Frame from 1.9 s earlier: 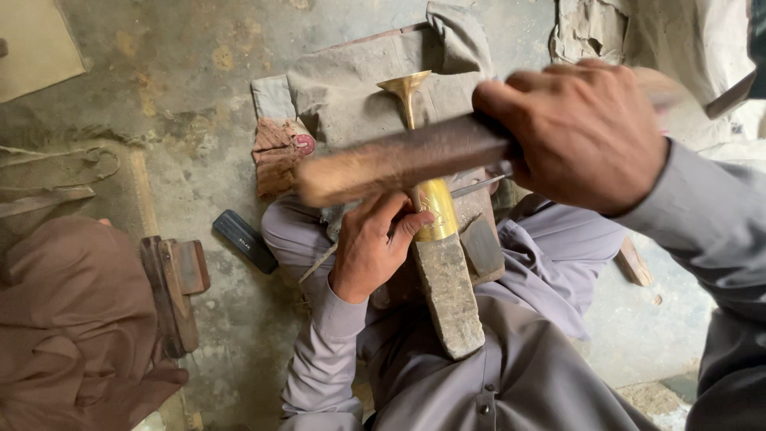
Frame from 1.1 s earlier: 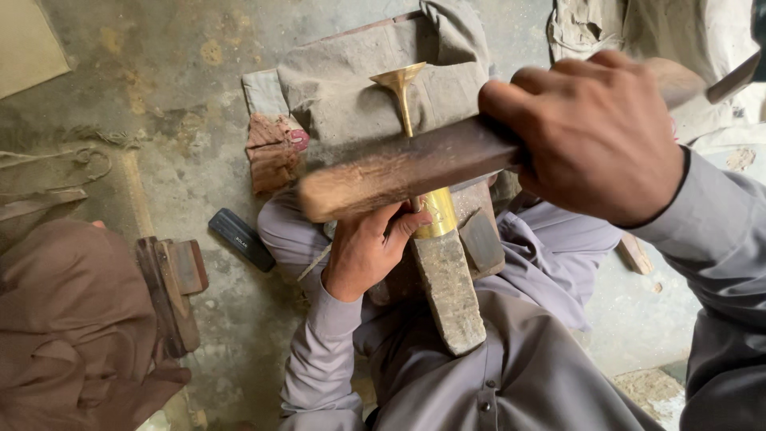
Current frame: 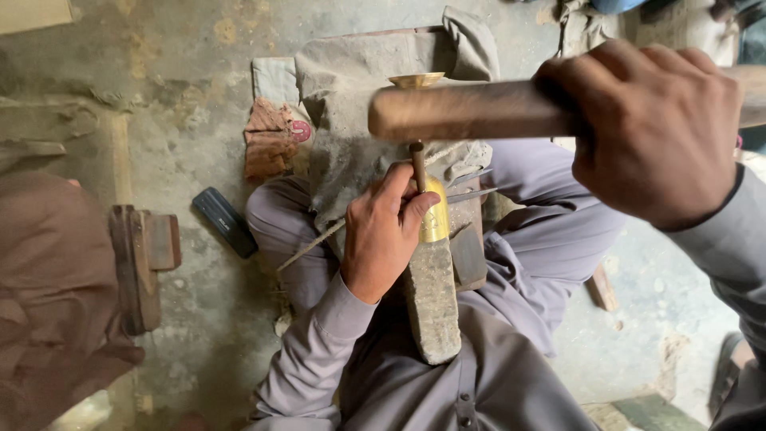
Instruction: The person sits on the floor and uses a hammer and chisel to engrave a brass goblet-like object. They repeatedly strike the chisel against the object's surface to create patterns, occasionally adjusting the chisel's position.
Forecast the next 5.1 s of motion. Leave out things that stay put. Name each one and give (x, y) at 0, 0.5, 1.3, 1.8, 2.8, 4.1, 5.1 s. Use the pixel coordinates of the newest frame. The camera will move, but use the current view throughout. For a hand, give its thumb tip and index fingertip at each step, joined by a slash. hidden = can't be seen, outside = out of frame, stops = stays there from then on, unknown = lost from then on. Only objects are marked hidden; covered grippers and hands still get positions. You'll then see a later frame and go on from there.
wooden mallet stick: (551, 108) (550, 111) (533, 119) (529, 52) (561, 152) (564, 105) (483, 187)
small metal chisel: (419, 169) (417, 176) (422, 174) (418, 169) (380, 174) (397, 179) hidden
left hand: (440, 195)/(418, 177) (435, 193)/(415, 175) (441, 193)/(419, 179) (436, 190)/(416, 175) (396, 185)/(383, 176) (422, 191)/(402, 178) (402, 213)/(390, 214)
right hand: (571, 110)/(553, 67) (570, 103)/(558, 74) (563, 103)/(543, 75) (559, 98)/(549, 72) (573, 149)/(566, 129) (616, 120)/(613, 70) (506, 171)/(486, 130)

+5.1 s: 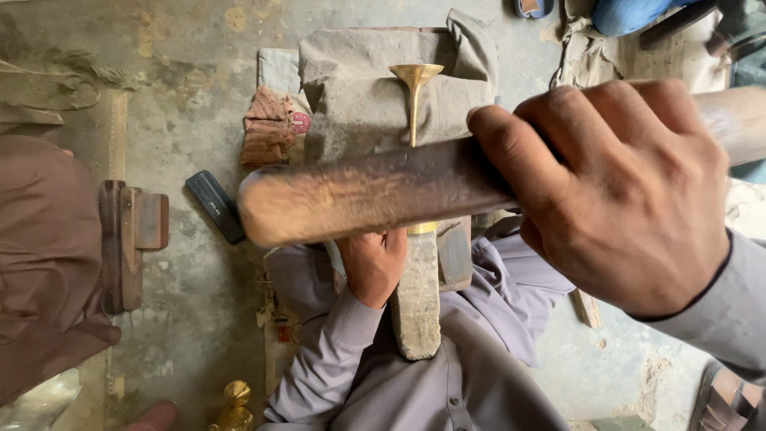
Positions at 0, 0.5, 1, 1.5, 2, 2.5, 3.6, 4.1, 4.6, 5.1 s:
wooden mallet stick: (491, 171) (488, 177) (490, 181) (483, 199) (544, 191) (584, 116) (557, 143) (587, 92) (553, 137) (578, 143)
small metal chisel: hidden hidden hidden hidden hidden (459, 182) (436, 172) (442, 186) (440, 191) (479, 184)
left hand: (404, 203)/(393, 204) (403, 208)/(387, 205) (406, 205)/(392, 213) (409, 225)/(395, 216) (427, 208)/(414, 194) (462, 205)/(455, 172) (454, 196)/(443, 176) (457, 202)/(444, 182) (458, 208)/(439, 189) (476, 216)/(473, 180)
right hand: (514, 157)/(499, 115) (511, 152)/(506, 122) (497, 152)/(494, 116) (533, 179)/(514, 126) (599, 180)/(585, 136) (572, 173)/(593, 140) (593, 160)/(598, 137) (562, 151)/(591, 125) (572, 132)/(587, 112) (554, 183)/(570, 171)

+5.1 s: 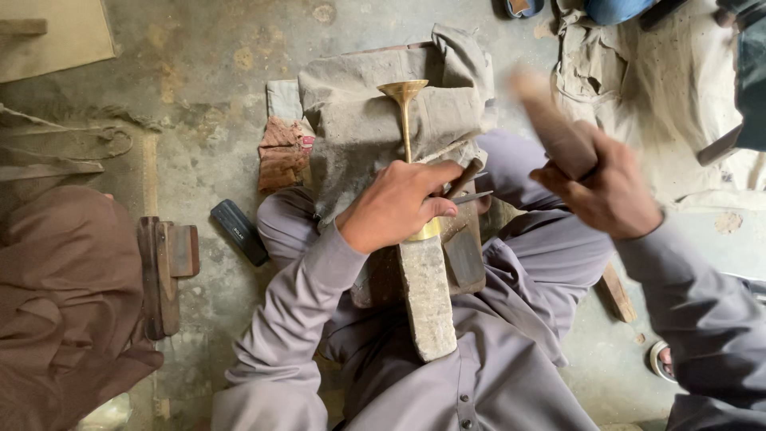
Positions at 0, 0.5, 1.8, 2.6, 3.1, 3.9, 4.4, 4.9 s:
wooden mallet stick: (560, 132) (579, 155) (510, 153) (519, 120) (520, 118) (518, 122) (461, 189) (433, 201)
small metal chisel: (461, 181) (457, 175) hidden (418, 190) (421, 191) (422, 191) (371, 218) (371, 223)
brass goblet: (409, 156) (409, 156) (409, 156) (409, 156) (409, 156) (409, 156) (419, 185) (403, 202)
left hand: (462, 211)/(455, 177) (460, 208)/(449, 172) (432, 211)/(417, 203) (438, 205)/(419, 195) (440, 206)/(421, 193) (438, 207)/(419, 199) (389, 232)/(378, 214) (390, 239)/(380, 217)
right hand: (541, 173)/(556, 160) (547, 187)/(577, 182) (522, 157)/(534, 122) (559, 142)/(565, 120) (558, 144)/(569, 105) (564, 140)/(577, 116) (447, 235)/(466, 199) (418, 245)/(436, 212)

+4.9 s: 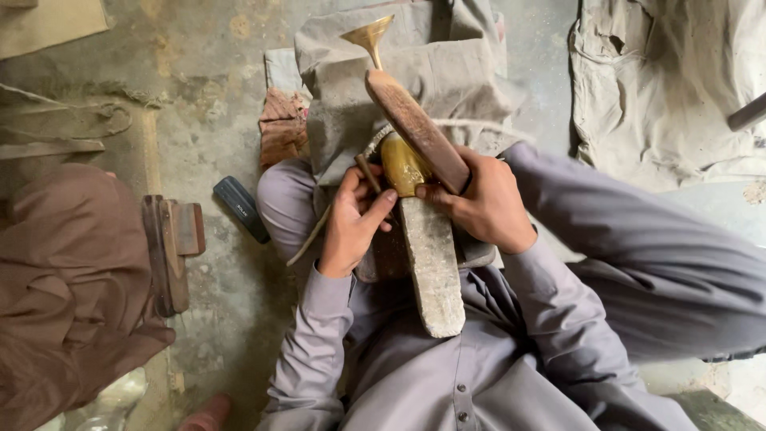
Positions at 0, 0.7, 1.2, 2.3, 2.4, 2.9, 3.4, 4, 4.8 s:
wooden mallet stick: (433, 148) (455, 147) (466, 147) (608, 58) (581, 91) (577, 90) (579, 84) (544, 12) (534, 54)
small metal chisel: (371, 178) (375, 173) (388, 172) (451, 110) (449, 114) (449, 113) (450, 110) (408, 120) (407, 125)
brass goblet: (397, 146) (409, 133) (416, 129) (398, 69) stops
left hand: (392, 193)/(381, 173) (396, 190)/(386, 173) (403, 191)/(389, 175) (455, 135)/(451, 94) (455, 134)/(452, 95) (454, 133)/(451, 97) (452, 133)/(450, 100) (426, 137)/(410, 114) (419, 134)/(406, 114)
right hand: (419, 196)/(438, 162) (428, 190)/(441, 166) (441, 193)/(453, 173) (616, 88)/(611, 46) (619, 88)/(606, 50) (611, 97)/(598, 55) (609, 91)/(600, 48) (580, 39)/outside (577, 51)/(546, 11)

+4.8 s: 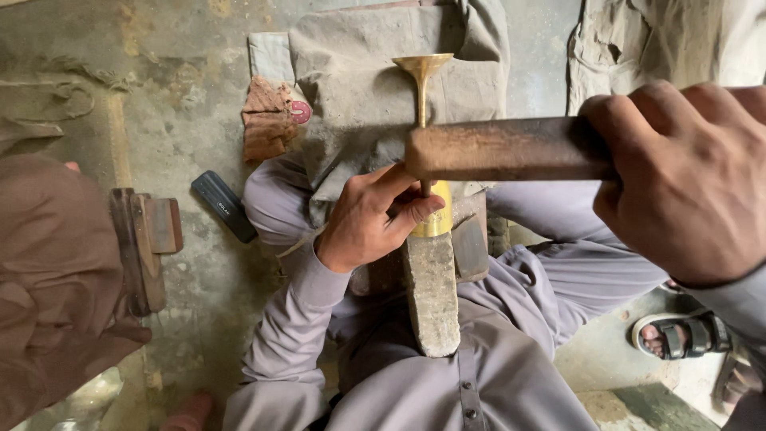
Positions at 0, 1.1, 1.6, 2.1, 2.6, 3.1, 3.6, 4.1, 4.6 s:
wooden mallet stick: (574, 148) (445, 147) (432, 172) (433, 173) (437, 165) (431, 148) (432, 168) (465, 156) (472, 125)
small metal chisel: (426, 189) (385, 214) hidden hidden hidden (391, 214) (392, 212) stops
left hand: (438, 202)/(425, 175) (404, 211)/(400, 203) (408, 220)/(399, 206) (410, 216)/(405, 207) (410, 217)/(398, 205) (411, 217)/(404, 206) (411, 212)/(399, 199) (417, 216)/(409, 207) (415, 214)/(408, 200)
right hand: (618, 156)/(598, 113) (452, 120)/(471, 107) (470, 127)/(472, 106) (453, 130)/(479, 107) (468, 134)/(459, 98) (461, 127)/(450, 75) (477, 130)/(459, 92) (521, 125)/(485, 97) (533, 120)/(494, 73)

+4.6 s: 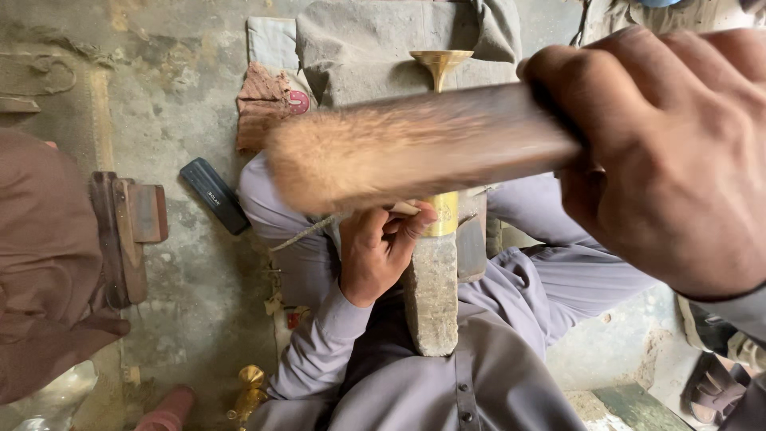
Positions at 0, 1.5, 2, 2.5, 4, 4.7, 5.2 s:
wooden mallet stick: (509, 132) (593, 150) (574, 210) (601, 211) (469, 200) (566, 187) (550, 233)
small metal chisel: (407, 210) (451, 196) (354, 168) (361, 199) (366, 203) (340, 224) (343, 197)
brass goblet: (440, 206) (440, 206) (440, 206) (440, 206) (423, 176) (415, 157) (415, 157)
left hand: (428, 218)/(420, 203) (462, 218)/(454, 187) (380, 177)/(366, 158) (373, 194)/(376, 182) (410, 231)/(399, 183) (346, 234)/(344, 219) (370, 207)/(355, 188)
right hand: (573, 131)/(540, 80) (651, 166)/(639, 117) (556, 190)/(554, 183) (600, 206)/(590, 188) (439, 241)/(444, 195) (540, 180)/(537, 169) (546, 214)/(541, 200)

